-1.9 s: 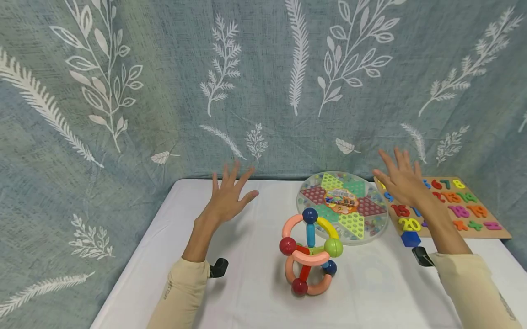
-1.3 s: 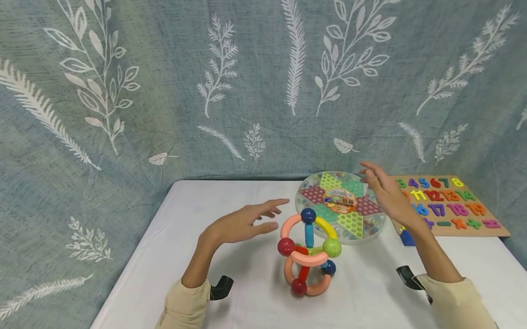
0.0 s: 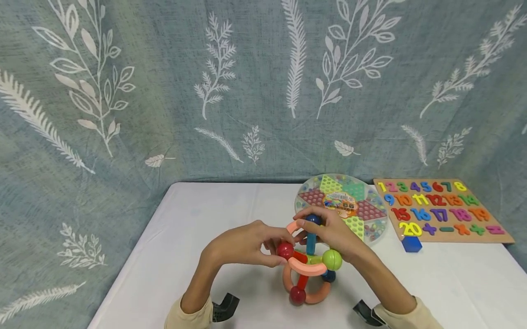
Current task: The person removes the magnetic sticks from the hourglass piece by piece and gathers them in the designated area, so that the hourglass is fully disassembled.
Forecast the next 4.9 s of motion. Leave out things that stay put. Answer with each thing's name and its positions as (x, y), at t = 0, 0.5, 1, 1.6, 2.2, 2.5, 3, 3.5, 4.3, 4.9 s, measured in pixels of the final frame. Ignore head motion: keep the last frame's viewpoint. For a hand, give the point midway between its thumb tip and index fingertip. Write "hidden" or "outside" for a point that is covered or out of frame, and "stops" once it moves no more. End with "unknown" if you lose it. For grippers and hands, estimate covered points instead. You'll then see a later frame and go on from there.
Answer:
red magnetic ball: (286, 249) (285, 252) (285, 254) (281, 258) (279, 259) (274, 257) (267, 245) (234, 214) (202, 204) (202, 207)
left hand: (280, 253) (283, 254) (282, 256) (277, 260) (273, 262) (271, 257) (263, 246) (231, 214) (196, 201) (195, 204)

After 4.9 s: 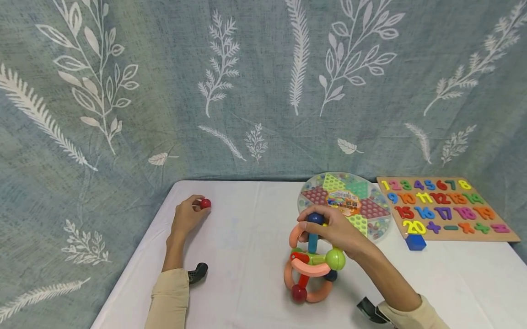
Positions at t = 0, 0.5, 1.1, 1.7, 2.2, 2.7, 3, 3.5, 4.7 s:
pink curved magnetic stick: (294, 233) (294, 233) (294, 233) (298, 229) (298, 229) (279, 220) (236, 211) (168, 233) (152, 240)
left hand: (198, 202) (196, 204) (211, 188) (290, 229) (293, 228) (276, 216) (230, 212) (165, 232) (149, 227)

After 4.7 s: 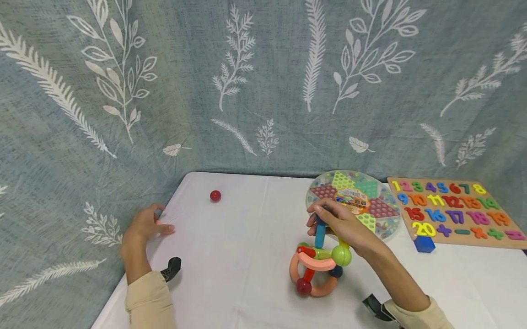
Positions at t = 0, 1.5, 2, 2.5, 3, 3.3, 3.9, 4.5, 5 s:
pink curved magnetic stick: (317, 264) (321, 264) (318, 260) (317, 258) (315, 255) (312, 254) (259, 218) (186, 234) (181, 235)
left hand: (161, 216) (313, 268) (313, 261) (311, 258) (311, 255) (308, 255) (257, 223) (185, 235) (178, 235)

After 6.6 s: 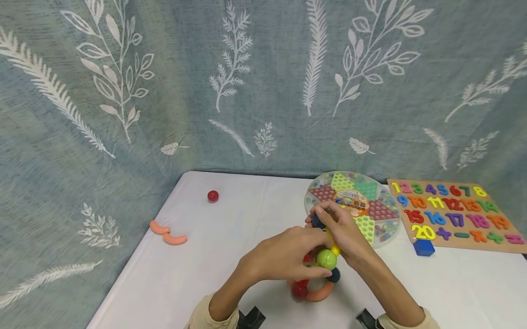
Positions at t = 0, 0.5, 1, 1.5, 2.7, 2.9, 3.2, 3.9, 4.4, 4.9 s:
green magnetic ball: (327, 259) (322, 257) (308, 248) (236, 202) (172, 218) stops
yellow curved magnetic stick: (334, 247) (334, 247) (334, 247) (334, 247) (334, 247) (334, 247) (334, 247) (327, 249) (312, 239) (307, 235)
left hand: (318, 259) (312, 256) (299, 248) (231, 205) (166, 215) (164, 213) (177, 200) (318, 248) (308, 233) (303, 232)

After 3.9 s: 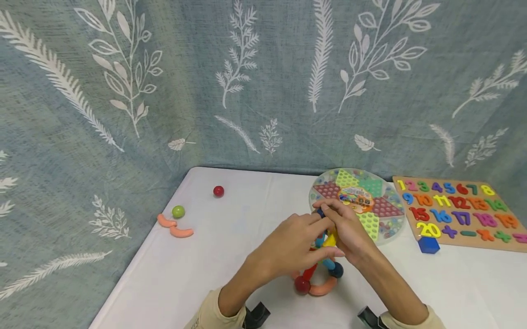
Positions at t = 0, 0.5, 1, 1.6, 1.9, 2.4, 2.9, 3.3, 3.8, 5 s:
yellow curved magnetic stick: (330, 240) (316, 231) (312, 228) (317, 230) (318, 230) (283, 222) (215, 231) (207, 231) hidden (204, 233)
dark blue magnetic ball: (321, 215) (321, 215) (321, 215) (321, 215) (321, 215) (321, 215) (321, 215) (321, 215) (321, 215) (329, 224)
left hand: (322, 242) (312, 228) (307, 227) (307, 231) (306, 232) (273, 222) (203, 232) (195, 233) (247, 228) (328, 232)
right hand: (306, 204) (306, 204) (308, 203) (306, 246) (305, 244) (306, 246) (305, 248) (306, 248) (311, 253) (321, 271)

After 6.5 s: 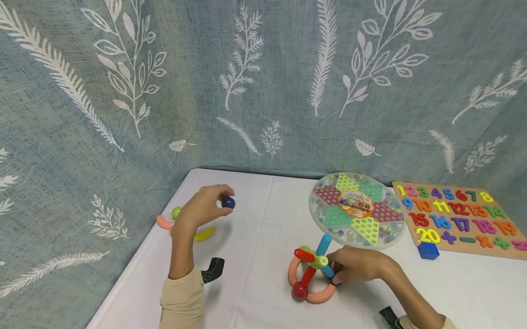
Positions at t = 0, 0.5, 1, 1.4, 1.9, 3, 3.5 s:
dark blue magnetic ball: (228, 203) (191, 218) (188, 225) (188, 224) (188, 224) (188, 224) hidden
short red magnetic stick: (304, 255) (304, 255) (304, 255) (304, 255) (304, 255) (290, 238) (225, 226)
left hand: (225, 202) (188, 220) (185, 218) (230, 208) (289, 251) (280, 238) (220, 221)

